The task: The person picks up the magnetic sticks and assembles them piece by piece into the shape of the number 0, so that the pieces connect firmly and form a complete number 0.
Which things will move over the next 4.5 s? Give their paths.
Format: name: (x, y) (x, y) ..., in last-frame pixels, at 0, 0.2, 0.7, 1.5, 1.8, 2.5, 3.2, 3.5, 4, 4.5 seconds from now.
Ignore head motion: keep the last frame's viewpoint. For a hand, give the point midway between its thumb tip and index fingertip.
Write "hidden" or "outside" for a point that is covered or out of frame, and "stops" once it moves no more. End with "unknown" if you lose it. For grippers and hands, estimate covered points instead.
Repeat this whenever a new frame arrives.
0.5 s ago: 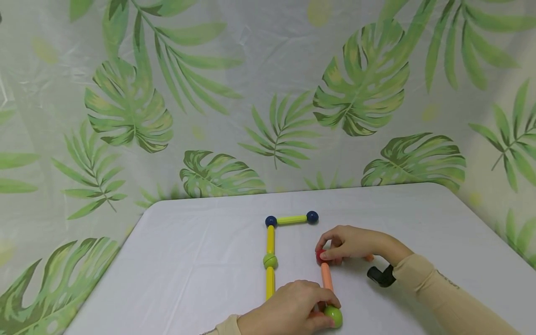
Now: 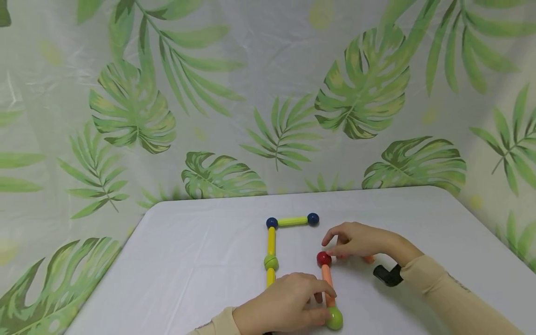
salmon-orange magnetic stick: (368, 259) (368, 259) (368, 259) (368, 259) (361, 249) (357, 248) (333, 232) (323, 231) (319, 237) (318, 238)
left hand: (335, 304) (323, 283) (288, 232) (277, 219) stops
right hand: (328, 250) (335, 241) (354, 230) (355, 233) (355, 236) (357, 240) (336, 226) (327, 226) (321, 231) (321, 233)

